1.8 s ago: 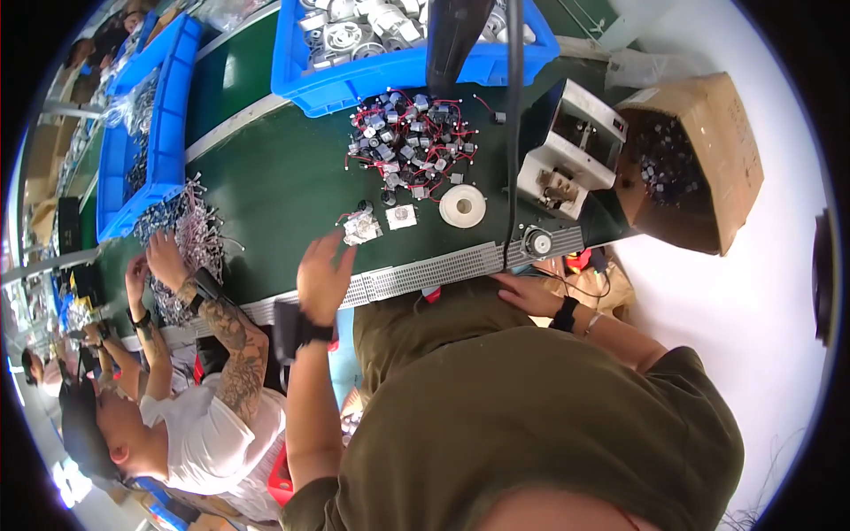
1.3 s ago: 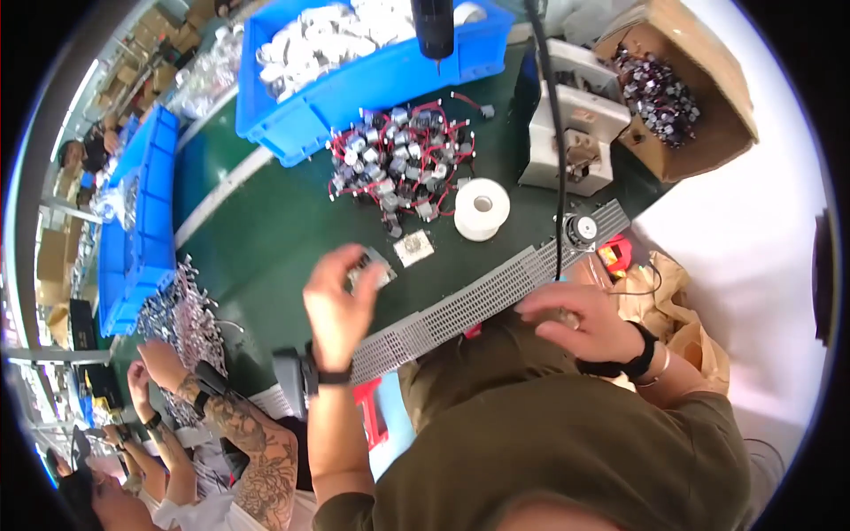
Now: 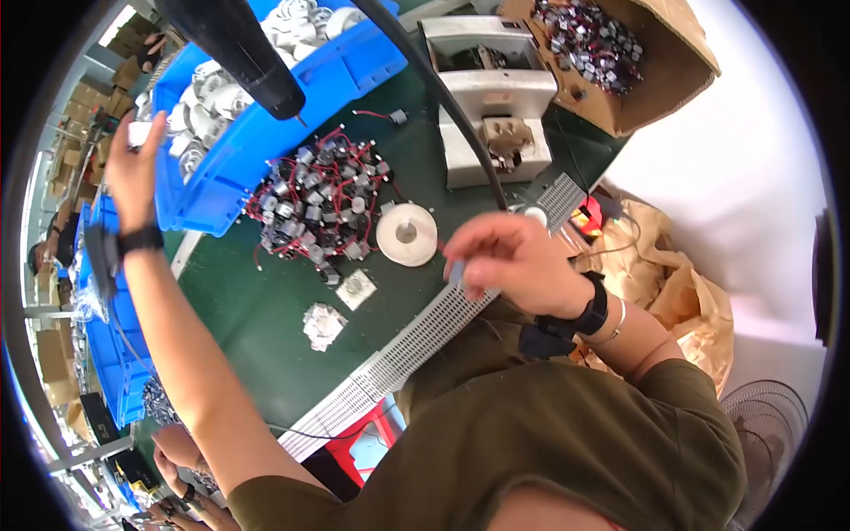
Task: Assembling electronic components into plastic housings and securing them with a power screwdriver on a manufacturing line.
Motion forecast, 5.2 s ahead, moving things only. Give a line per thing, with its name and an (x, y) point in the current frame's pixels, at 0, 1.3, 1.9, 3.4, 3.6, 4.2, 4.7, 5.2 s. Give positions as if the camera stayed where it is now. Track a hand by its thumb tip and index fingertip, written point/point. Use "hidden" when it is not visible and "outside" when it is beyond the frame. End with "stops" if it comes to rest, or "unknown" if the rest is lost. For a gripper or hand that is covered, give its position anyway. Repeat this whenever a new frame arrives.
black power screwdriver: (236, 46) (236, 46) (366, 12) (527, 131) (457, 137) (474, 146) (463, 167) (450, 122)
round white plastic housing: (139, 133) (397, 238) (404, 231) (406, 230) (405, 233) (407, 233) (408, 234) (381, 239)
small motor with red wires: (457, 272) (391, 238) (403, 229) (405, 230) (403, 232) (406, 231) (408, 231) (381, 240)
left hand: (174, 124)/(144, 117) (427, 260)/(376, 218) (413, 252)/(406, 228) (414, 255)/(406, 231) (420, 254)/(405, 232) (423, 254)/(408, 232) (427, 260)/(412, 233) (399, 257)/(374, 242)
right hand: (460, 275)/(444, 254) (394, 238)/(383, 209) outside (507, 98)/(472, 27) (364, 137)/(354, 71) (385, 129)/(367, 75) (385, 102)/(337, 109) (337, 113)/(325, 71)

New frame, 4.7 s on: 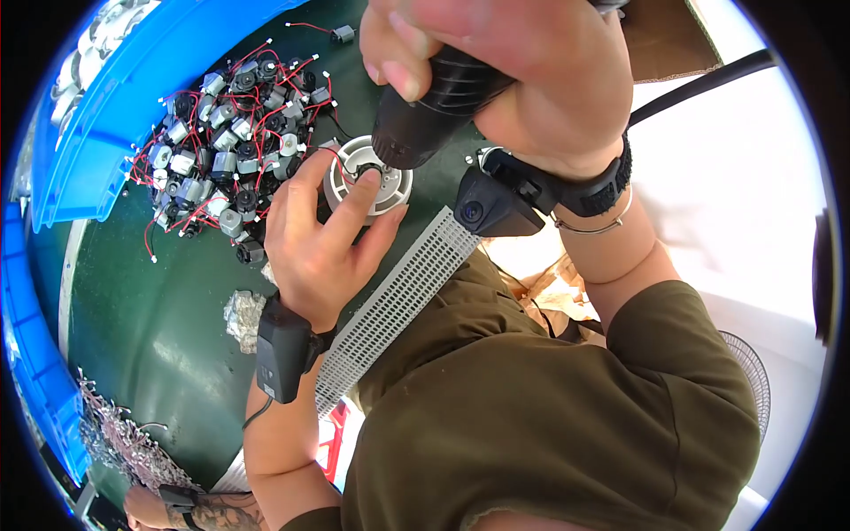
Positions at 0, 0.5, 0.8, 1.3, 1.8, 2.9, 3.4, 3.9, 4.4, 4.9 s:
black power screwdriver: (438, 93) (469, 26) outside outside outside outside outside outside outside (527, 41)
round white plastic housing: (369, 177) (341, 184) (109, 320) (112, 335) (112, 335) (112, 335) (112, 335) (112, 335) hidden hidden
small motor with red wires: (369, 173) (341, 185) (109, 323) (111, 329) (114, 336) (114, 336) (114, 336) hidden hidden hidden
small motor with red wires: hidden hidden hidden hidden (193, 192) (417, 129) (374, 182) (378, 177) (368, 172) (343, 188)
left hand: (386, 212)/(372, 175) (353, 210)/(325, 189) (118, 306)/(103, 308) (186, 153)/(156, 167) (224, 182)/(185, 158) (368, 222)/(324, 169) (382, 210)/(340, 141) (392, 213)/(358, 157) (367, 205)/(362, 174) (344, 219)/(347, 184)

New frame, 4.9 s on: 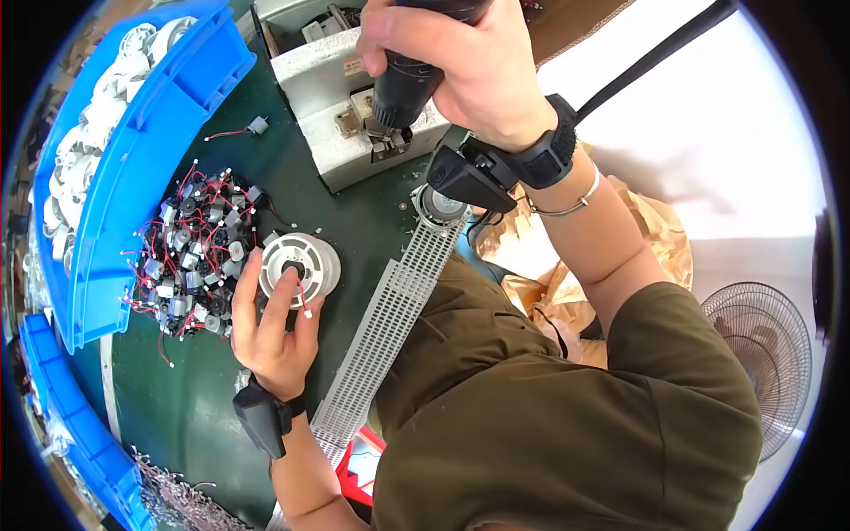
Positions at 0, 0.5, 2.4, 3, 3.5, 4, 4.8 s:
black power screwdriver: (418, 60) (433, 69) (213, 151) hidden hidden hidden hidden
round white plastic housing: (295, 269) (293, 269) (235, 281) hidden hidden (141, 418) (141, 418)
round white plastic housing: hidden hidden hidden hidden (87, 212) (223, 299) (288, 266)
small motor with red wires: (294, 269) (293, 269) (234, 286) hidden hidden (141, 418) (141, 418)
small motor with red wires: hidden hidden hidden hidden (123, 267) (251, 215) (547, 185)
left hand: (304, 295)/(290, 270) (302, 295)/(289, 268) (259, 299)/(228, 292) (80, 350)/(65, 352) (96, 207)/(81, 205) (262, 322)/(191, 264) (271, 320)/(202, 281)
right hand: (362, 32)/(374, 6) (365, 71)/outside (71, 136)/(85, 97) (193, 299)/(179, 306) (127, 289)/(111, 273) (269, 238)/(237, 185) (557, 195)/(551, 187)

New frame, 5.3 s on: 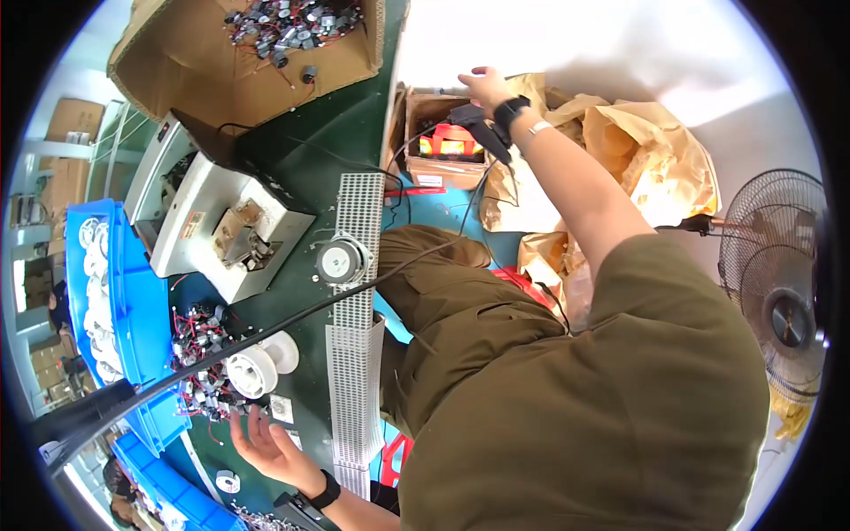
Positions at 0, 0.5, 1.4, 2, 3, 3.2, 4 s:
round white plastic housing: hidden hidden hidden hidden (108, 477) (160, 501) (229, 495)
left hand: (270, 423)/(231, 416) (300, 423)/(273, 410) (342, 409)/(316, 400) (112, 420)/(107, 417) (118, 498)/(104, 474) (171, 527)/(150, 498) (237, 507)/(236, 498)
right hand: (462, 80)/(466, 80) (533, 297)/(538, 295) (501, 275)/(500, 276) (488, 227)/(482, 223) (252, 430)/(232, 429) (215, 408)/(206, 399) (212, 379)/(195, 372)

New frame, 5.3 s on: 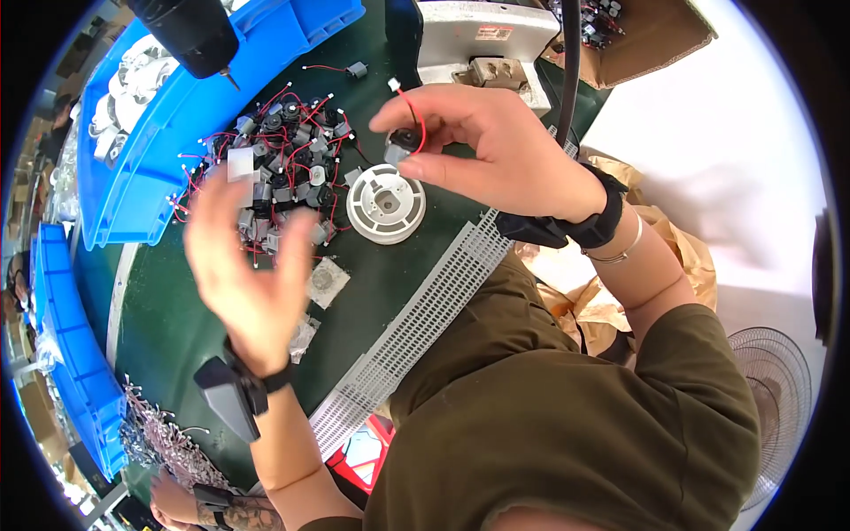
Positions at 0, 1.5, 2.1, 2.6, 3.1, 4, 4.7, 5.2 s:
black power screwdriver: (189, 32) outside (552, 54) (548, 64) (462, 82) (467, 109) (455, 94) (436, 102)
round white plastic housing: (385, 202) (392, 198) (370, 210) (370, 210) (384, 201) (395, 198) (393, 195) (388, 197)
small motor with red wires: (401, 146) (392, 198) (368, 209) (368, 209) (381, 199) (393, 195) stops
left hand: (310, 219)/(260, 173) (401, 227)/(392, 196) (381, 240)/(374, 203) (382, 240)/(374, 204) (396, 226)/(382, 199) (409, 224)/(394, 198) stops

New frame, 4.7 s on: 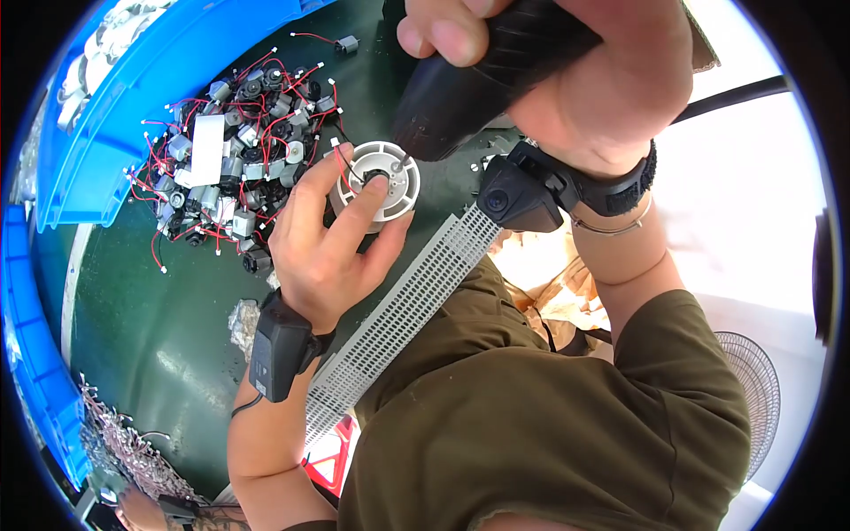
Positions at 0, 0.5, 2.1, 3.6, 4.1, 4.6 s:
black power screwdriver: (491, 73) (465, 77) (481, 88) (436, 112) outside outside
round white plastic housing: (377, 181) (372, 183) (369, 189) (371, 180) (122, 244) (77, 367)
small motor with red wires: (376, 179) (371, 180) hidden (370, 177) (179, 278) (76, 370)
left hand: (389, 212)/(378, 181) (390, 218)/(374, 180) (364, 210)/(356, 213) (383, 216)/(366, 179) (149, 249)/(117, 249) (141, 168)/(127, 177)
right hand: outside outside outside (318, 5)/outside unknown

